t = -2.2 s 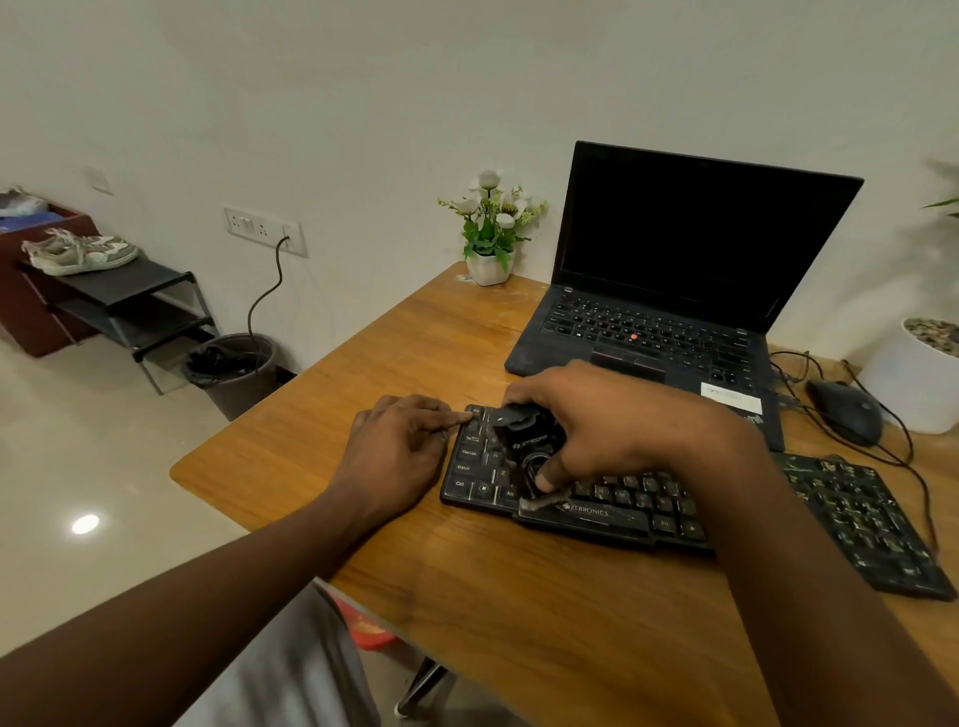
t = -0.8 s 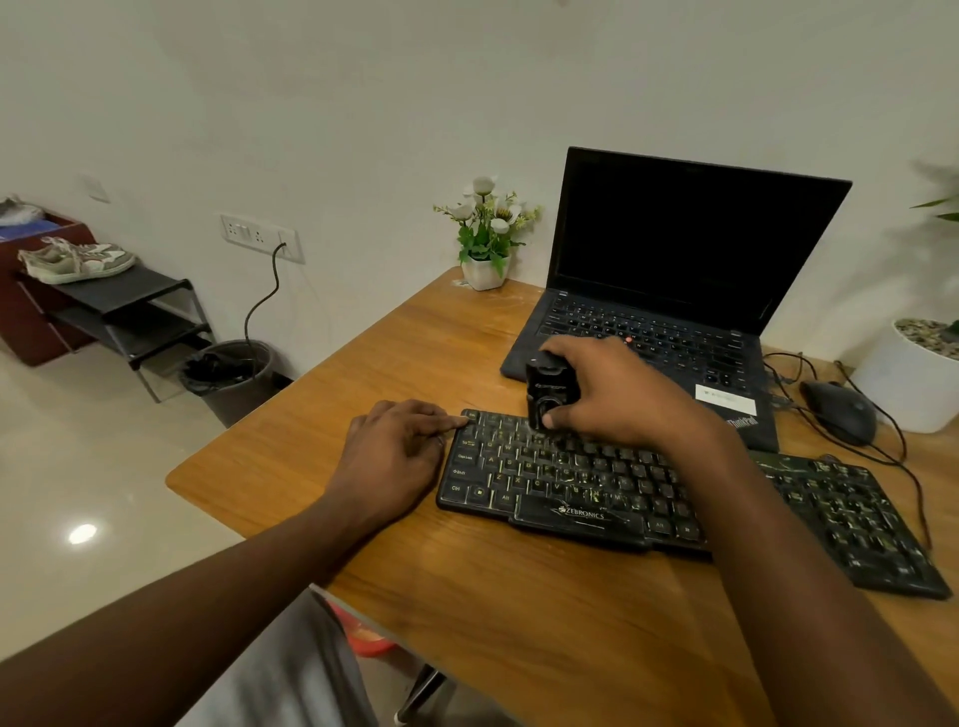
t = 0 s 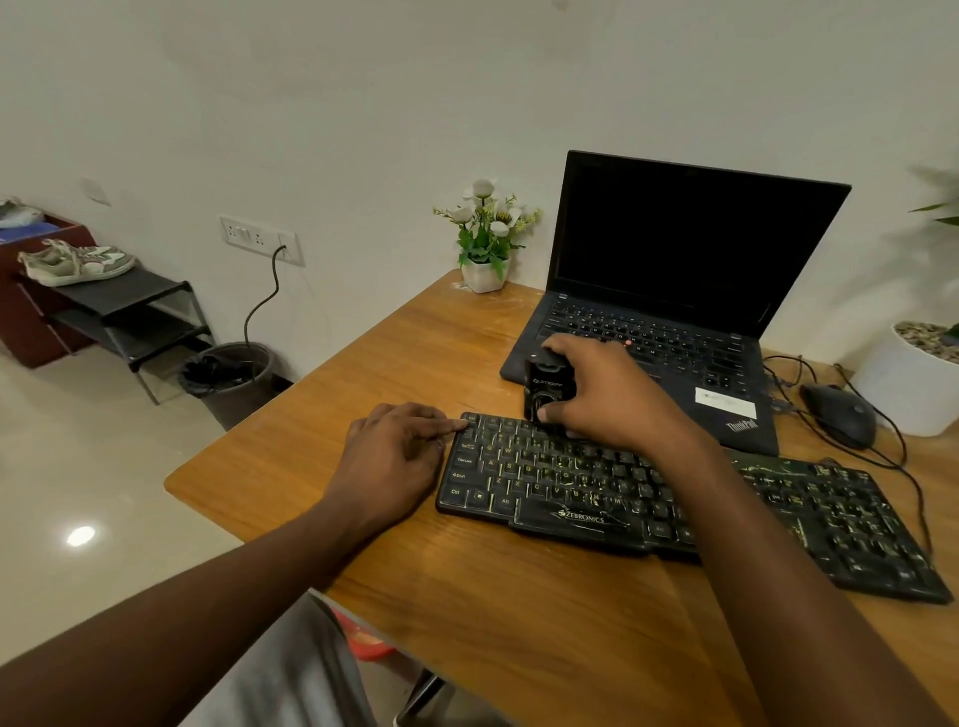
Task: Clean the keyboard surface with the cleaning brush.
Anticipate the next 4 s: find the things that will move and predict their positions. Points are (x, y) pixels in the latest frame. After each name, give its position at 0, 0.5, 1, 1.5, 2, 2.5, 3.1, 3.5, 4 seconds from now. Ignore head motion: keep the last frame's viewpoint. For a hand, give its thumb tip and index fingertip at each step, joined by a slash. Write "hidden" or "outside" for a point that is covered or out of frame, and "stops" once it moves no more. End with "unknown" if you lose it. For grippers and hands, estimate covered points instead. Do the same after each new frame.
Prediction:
black cleaning brush: (548, 390) (554, 391) (577, 397) (586, 427) (581, 439) (576, 438) (580, 435) (566, 437) (604, 442)
right hand: (547, 413)/(542, 363) (553, 413)/(543, 368) (573, 423)/(565, 375) (590, 454)/(574, 408) (589, 463)/(568, 420) (585, 463)/(565, 421) (588, 462)/(570, 417) (576, 464)/(554, 421) (612, 468)/(590, 425)

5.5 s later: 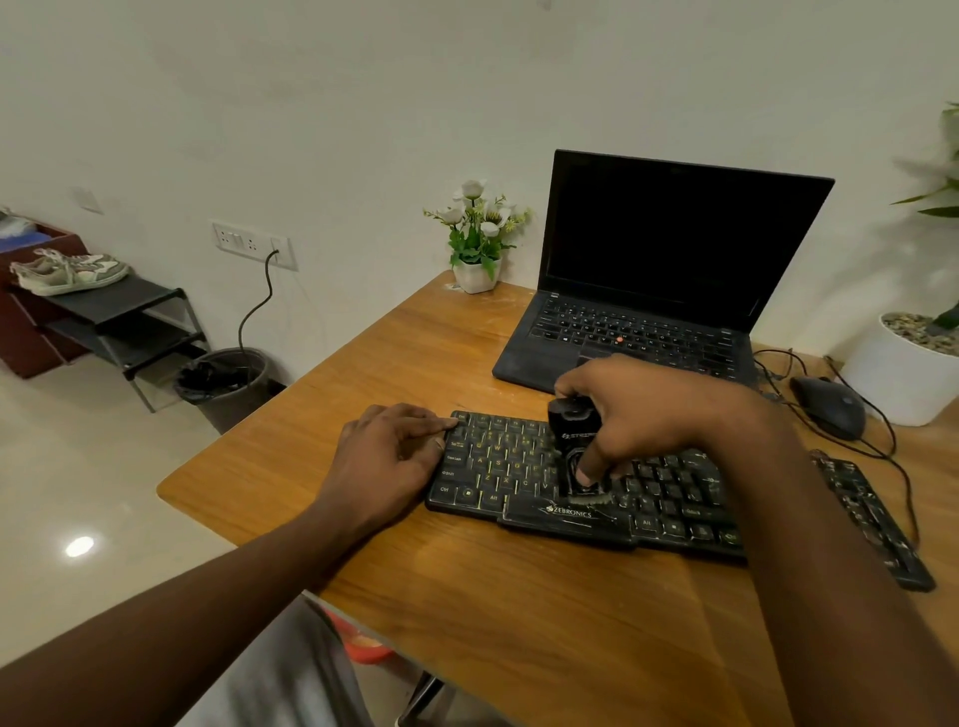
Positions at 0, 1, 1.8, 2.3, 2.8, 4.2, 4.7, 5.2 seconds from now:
black cleaning brush: (580, 445) (577, 449) (579, 476) (591, 483) (585, 487) (601, 461) (545, 467) (567, 458)
right hand: (586, 473)/(573, 430) (572, 483)/(568, 427) (583, 512)/(575, 461) (591, 518)/(587, 472) (585, 523)/(584, 478) (595, 499)/(595, 449) (540, 505)/(543, 457) (560, 497)/(557, 442)

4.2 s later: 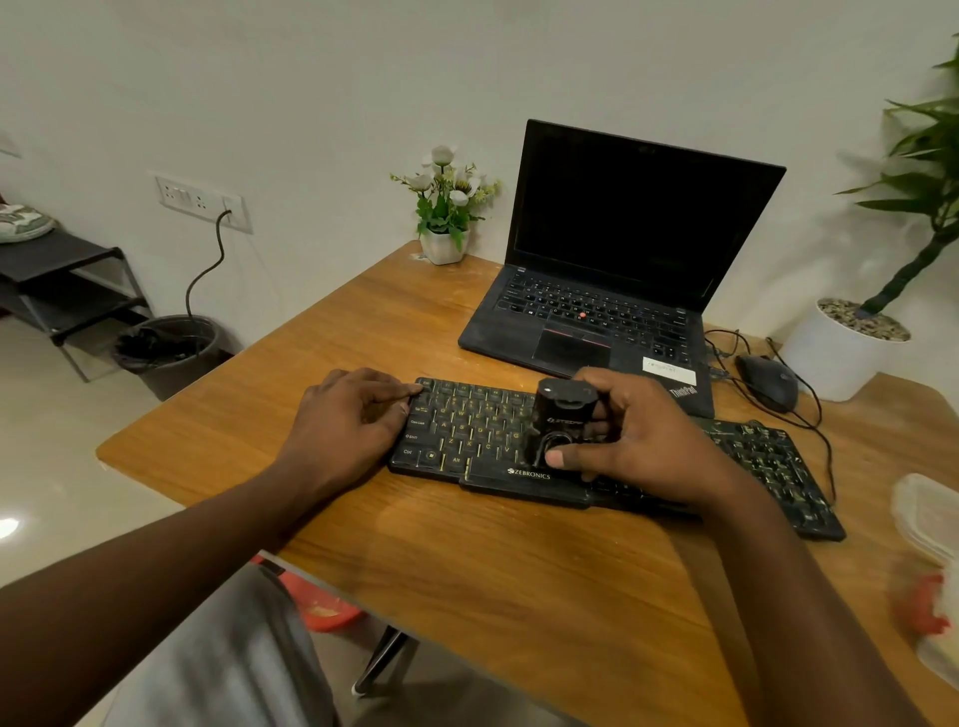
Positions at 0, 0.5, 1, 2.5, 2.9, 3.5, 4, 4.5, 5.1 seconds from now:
black cleaning brush: (562, 424) (509, 429) (530, 421) (595, 384) (580, 378) (524, 363) (575, 364) (642, 369) (643, 373)
right hand: (555, 460)/(557, 412) (502, 465)/(507, 419) (522, 458)/(521, 405) (582, 403)/(598, 363) (566, 400)/(583, 364) (512, 377)/(531, 350) (562, 381)/(577, 348) (621, 386)/(646, 349) (622, 386)/(648, 355)

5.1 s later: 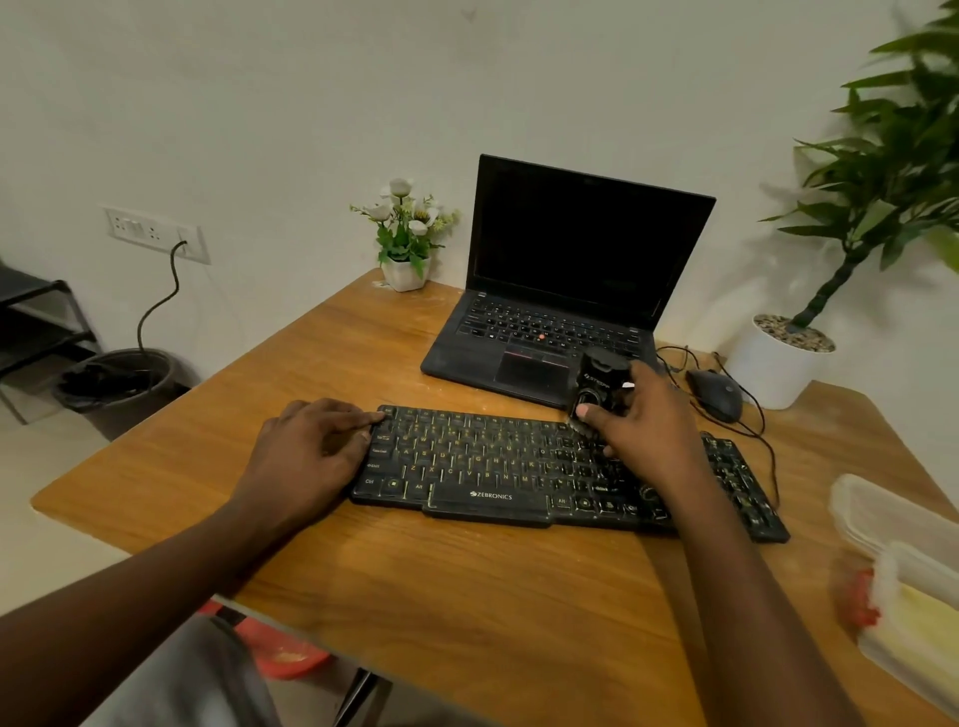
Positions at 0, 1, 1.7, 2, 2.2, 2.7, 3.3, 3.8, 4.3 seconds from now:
black cleaning brush: (598, 391) (602, 395) (595, 398) (601, 401) (586, 407) (574, 411) (565, 425) (568, 424) (577, 422)
left hand: (364, 428)/(373, 411) (387, 429)/(397, 405) (539, 414)/(530, 423) (533, 413)/(519, 424) (532, 412)/(514, 427) (528, 438)/(533, 424) stops
right hand: (579, 405)/(602, 374) (587, 408)/(607, 376) (577, 418)/(596, 375) (585, 418)/(604, 374) (574, 431)/(592, 374) (565, 438)/(573, 388) (562, 453)/(561, 400) (564, 453)/(564, 399) (569, 448)/(573, 397)

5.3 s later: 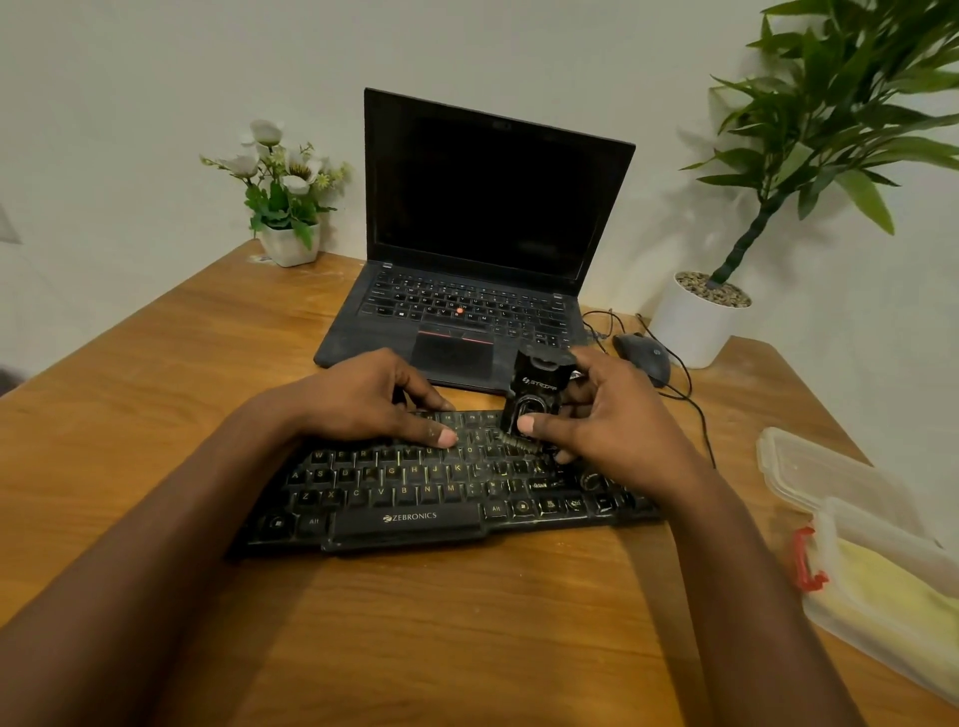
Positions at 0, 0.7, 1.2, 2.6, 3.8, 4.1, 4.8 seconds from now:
black cleaning brush: (536, 397) (507, 426) (522, 430) (515, 446) (505, 432) (521, 425) (497, 466)
right hand: (523, 426)/(534, 365) (508, 462)/(501, 404) (520, 463)/(511, 405) (512, 481)/(505, 427) (502, 467)/(493, 408) (514, 462)/(508, 408) (501, 494)/(488, 438)

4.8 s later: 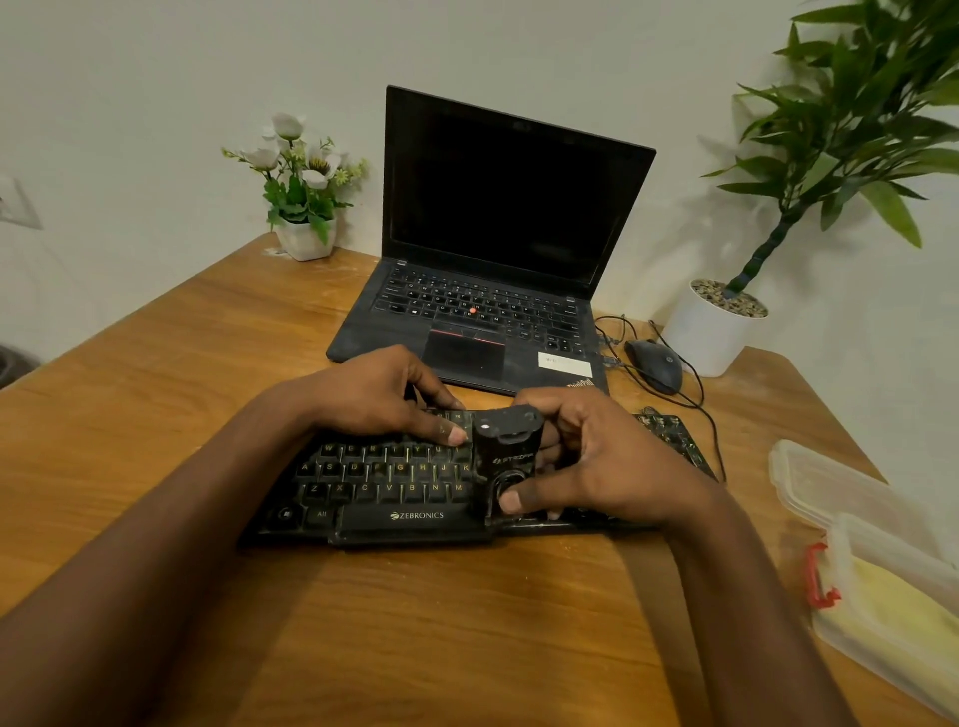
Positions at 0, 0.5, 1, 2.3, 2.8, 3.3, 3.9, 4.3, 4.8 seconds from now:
black cleaning brush: (506, 466) (508, 466) (554, 441) (572, 446) (567, 431) (564, 426) (568, 407) (557, 405) (573, 394)
right hand: (510, 495)/(499, 438) (510, 497)/(499, 441) (552, 472)/(546, 422) (570, 479)/(562, 427) (564, 465)/(558, 410) (561, 459)/(558, 407) (558, 437)/(561, 377) (550, 435)/(556, 378) (556, 420)/(573, 355)

